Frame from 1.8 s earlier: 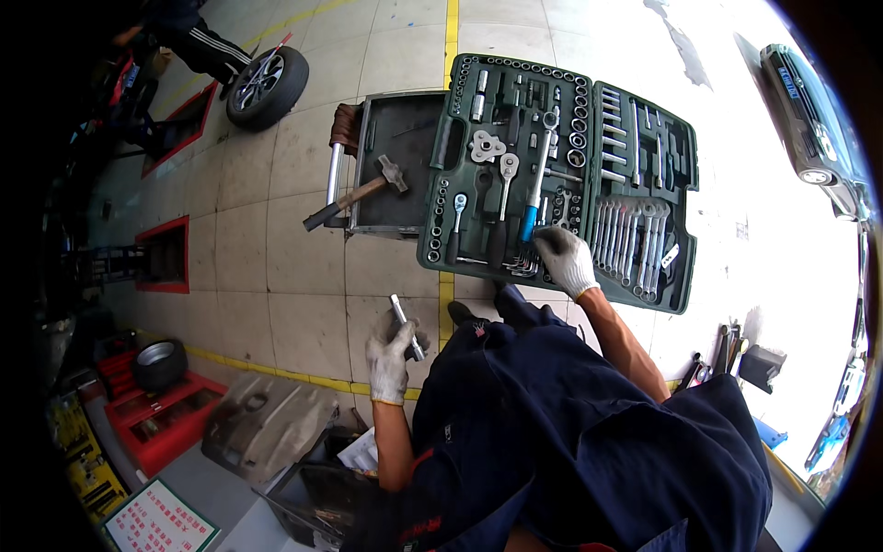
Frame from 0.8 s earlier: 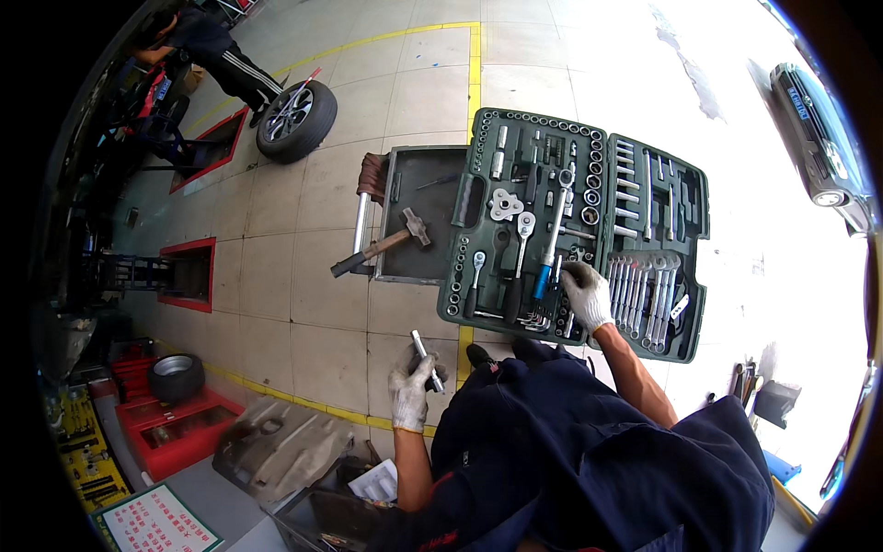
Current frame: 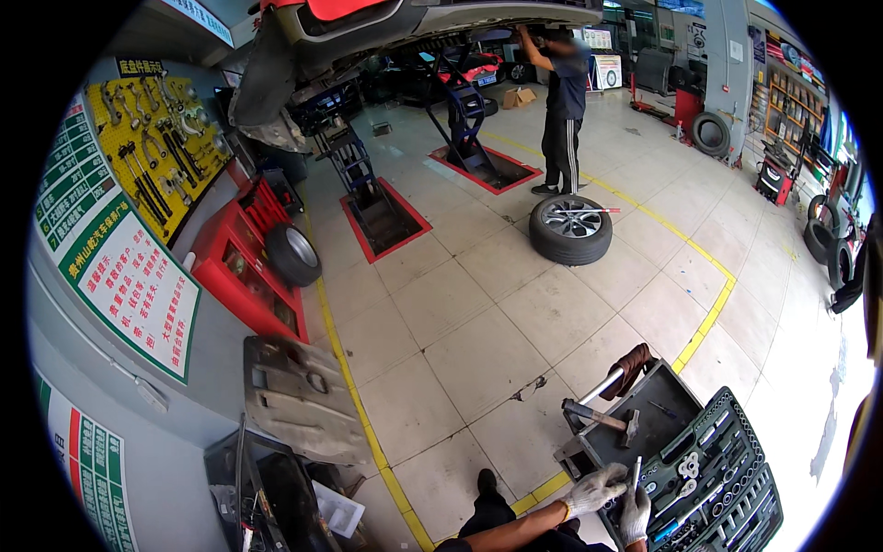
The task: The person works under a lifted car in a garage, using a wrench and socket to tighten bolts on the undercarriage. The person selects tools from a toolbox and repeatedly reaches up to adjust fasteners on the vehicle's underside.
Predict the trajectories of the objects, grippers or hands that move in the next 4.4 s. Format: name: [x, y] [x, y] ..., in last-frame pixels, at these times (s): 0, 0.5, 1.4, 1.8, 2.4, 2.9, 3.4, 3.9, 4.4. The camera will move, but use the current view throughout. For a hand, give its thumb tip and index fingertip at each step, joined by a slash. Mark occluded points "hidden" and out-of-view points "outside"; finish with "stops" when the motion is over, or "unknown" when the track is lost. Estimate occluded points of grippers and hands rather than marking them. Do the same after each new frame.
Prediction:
silver socket extension tool: [636, 476] hidden hidden hidden hidden hidden hidden hidden [420, 73]
left hand: [623, 487]/[627, 473] [439, 379]/[442, 380] [337, 249]/[340, 253] [305, 183]/[301, 184] [298, 150]/[299, 139] [297, 159]/[296, 149] [297, 156]/[296, 147] [298, 159]/[293, 157] [333, 132]/[338, 134]
right hand: [631, 489]/[626, 491] [646, 474]/[652, 482] [529, 248]/[533, 254] [447, 188]/[453, 189] [453, 150]/[456, 150] [447, 149]/[451, 149] [452, 151]/[456, 152] [451, 148]/[453, 148] [418, 72]/[418, 67]

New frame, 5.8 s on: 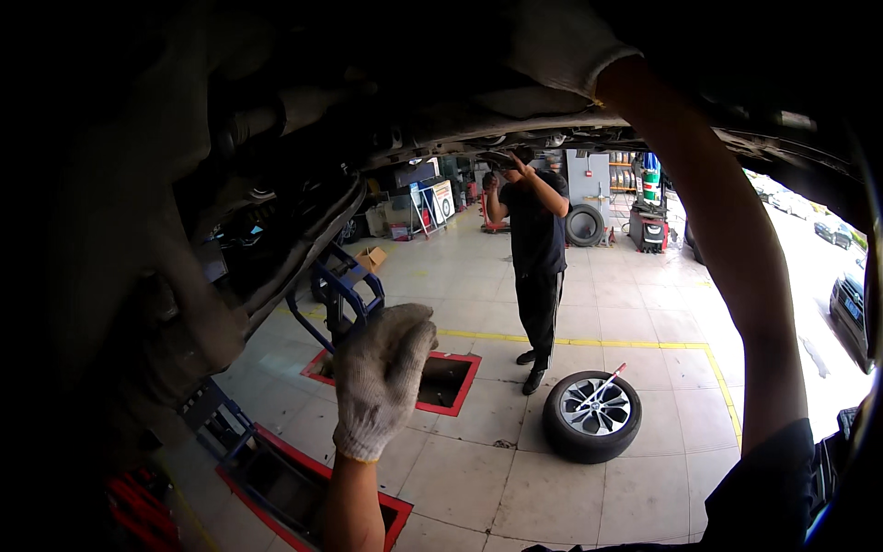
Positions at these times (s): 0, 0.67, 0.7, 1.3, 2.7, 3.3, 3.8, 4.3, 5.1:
metal sensor bracket with linkage arm: hidden [502, 267] [490, 242] [409, 233] [403, 236] [383, 160] [417, 118] [408, 121] [405, 166]
left hand: [424, 328]/[423, 314] [499, 265]/[482, 221] [493, 266]/[482, 234] [429, 245]/[397, 228] [423, 247]/[386, 207] [362, 164]/[340, 147] [414, 116]/[387, 88] [400, 133]/[376, 81] [407, 130]/[391, 107]
right hand: [488, 38]/[476, 10] [450, 183]/[455, 154] [454, 193]/[458, 161] [440, 192]/[422, 187] [449, 200]/[449, 162] [438, 112]/[424, 80] [409, 70]/[408, 56] [442, 164]/[442, 135] [448, 174]/[421, 193]

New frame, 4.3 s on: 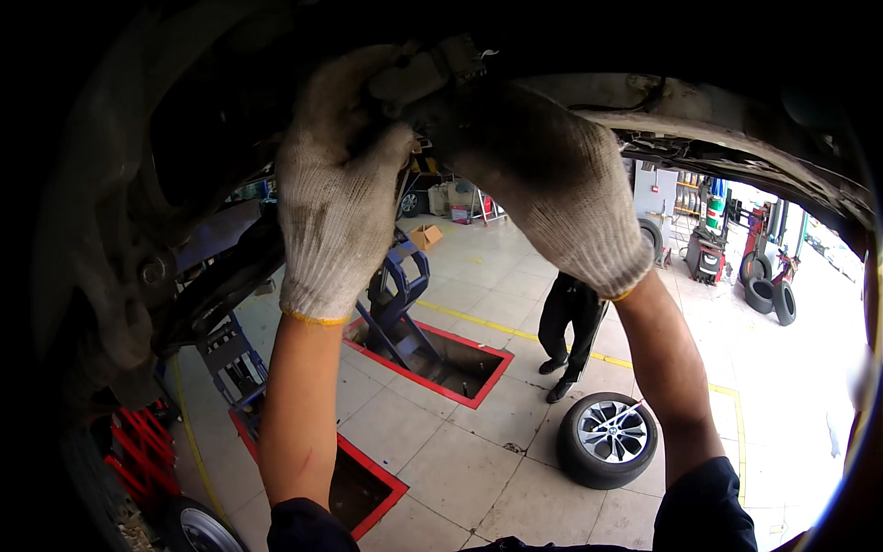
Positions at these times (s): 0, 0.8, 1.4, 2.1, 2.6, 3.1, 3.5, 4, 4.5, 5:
metal sensor bracket with linkage arm: [425, 99] [424, 150] [435, 152] [440, 137] [472, 115] [462, 100] [439, 95] [419, 101] [392, 111] [382, 114]
left hand: [412, 113]/[391, 54] [421, 110]/[414, 84] [444, 127]/[420, 83] [454, 124]/[414, 89] [435, 181]/[421, 171] [417, 74]/[390, 78] [399, 78]/[398, 76] [406, 117]/[384, 116] [336, 151]/[349, 133] [344, 136]/[342, 122]
right hand: [463, 152]/[468, 119] [473, 164]/[448, 182] [458, 197]/[461, 185] [446, 206]/[447, 182] [495, 178]/[491, 173] [472, 138]/[469, 130] [467, 135]/[446, 114] [449, 132]/[435, 118] [425, 139]/[422, 129] [400, 124]/[406, 111]

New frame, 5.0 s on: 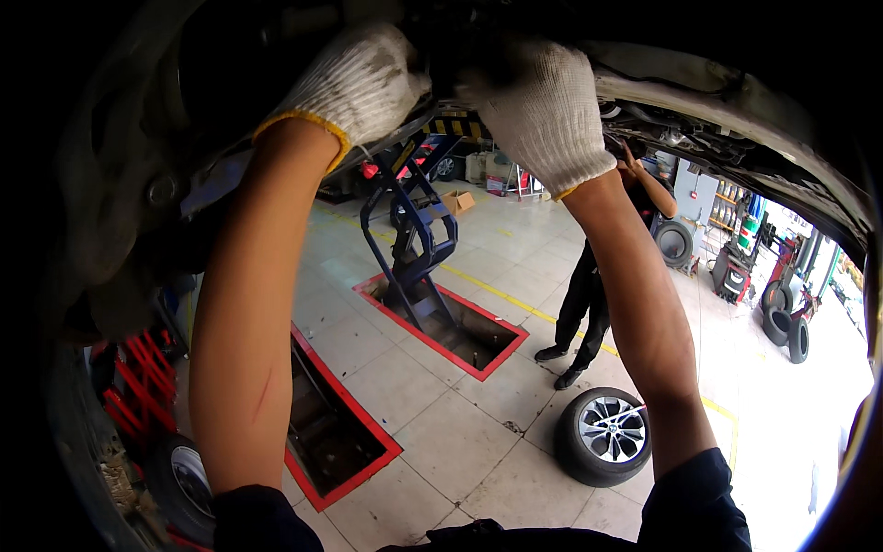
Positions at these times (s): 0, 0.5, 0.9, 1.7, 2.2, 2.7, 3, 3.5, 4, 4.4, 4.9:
metal sensor bracket with linkage arm: [448, 58] [506, 35] [519, 32] [483, 67] [483, 69] [467, 67] [471, 71] stops
left hand: [405, 74]/[404, 62] [489, 46]/[465, 45] [497, 49]/[485, 41] [497, 18]/[496, 37] [512, 20]/[509, 32] [448, 14]/[467, 44] [507, 23]/[493, 39] [492, 20]/[493, 33] [504, 22]/[495, 38] [496, 21]/[483, 39] [514, 23]/[499, 39]
right hand: [468, 68]/[476, 57] [496, 85]/[496, 70] [494, 83]/[500, 67] [482, 101]/[491, 86] [494, 100]/[496, 97] [477, 98]/[485, 83] [482, 96]/[494, 86] [488, 93]/[493, 83] [482, 99]/[491, 77] stops

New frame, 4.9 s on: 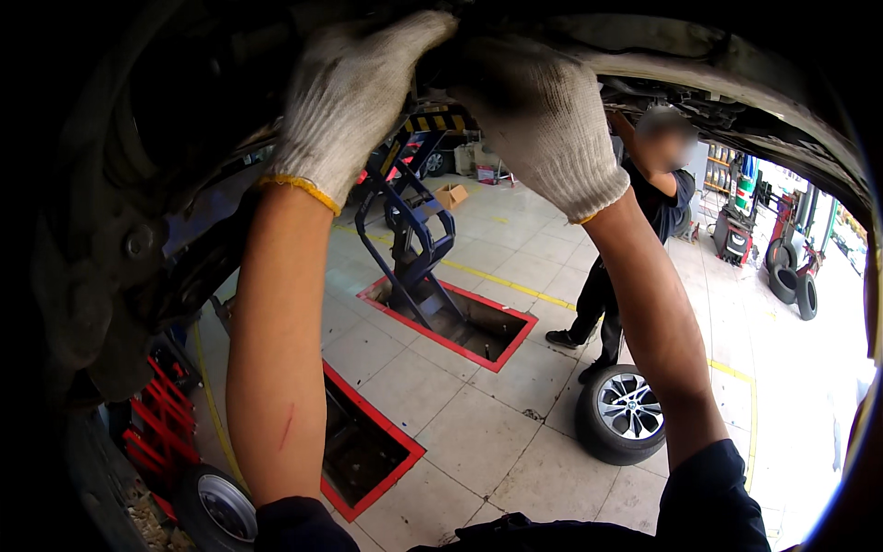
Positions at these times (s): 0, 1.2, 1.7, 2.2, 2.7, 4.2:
metal sensor bracket with linkage arm: [429, 72] [428, 74] [407, 76] [437, 75] [405, 60] hidden
left hand: [461, 6]/[451, 27] [461, 11]/[448, 43] [411, 36]/[418, 20] [469, 5]/[468, 20] [391, 19]/[411, 2] [433, 26]/[407, 14]
right hand: [447, 92]/[453, 65] [467, 81]/[466, 65] [515, 125]/[502, 99] [533, 157]/[522, 132] [524, 180]/[523, 161] [486, 65]/[481, 37]

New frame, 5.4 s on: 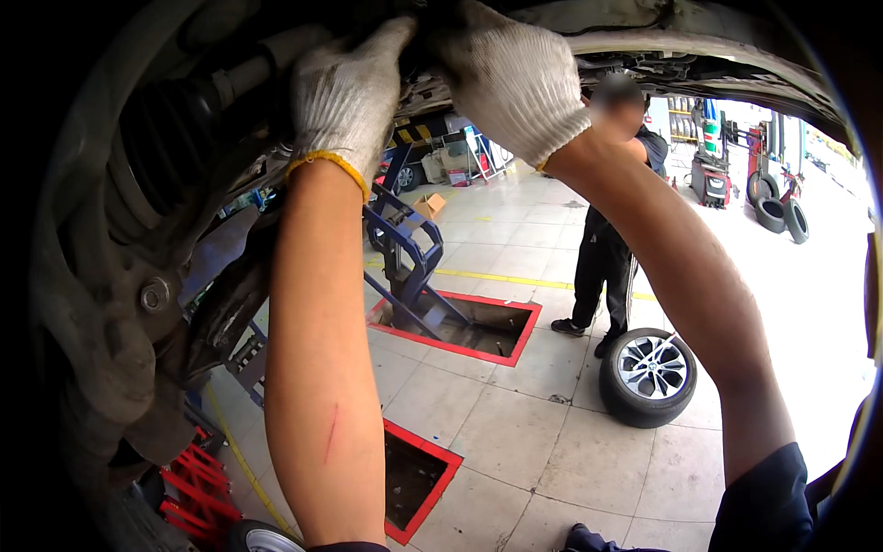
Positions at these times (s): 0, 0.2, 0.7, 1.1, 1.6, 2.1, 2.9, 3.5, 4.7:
left hand: [405, 13]/[389, 43] [402, 17]/[370, 45] [443, 6]/[415, 36] [418, 16]/[404, 36] [413, 15]/[401, 29] [405, 21]/[388, 37] [413, 23]/[400, 42] [407, 22]/[387, 46] [391, 37]/[389, 30]

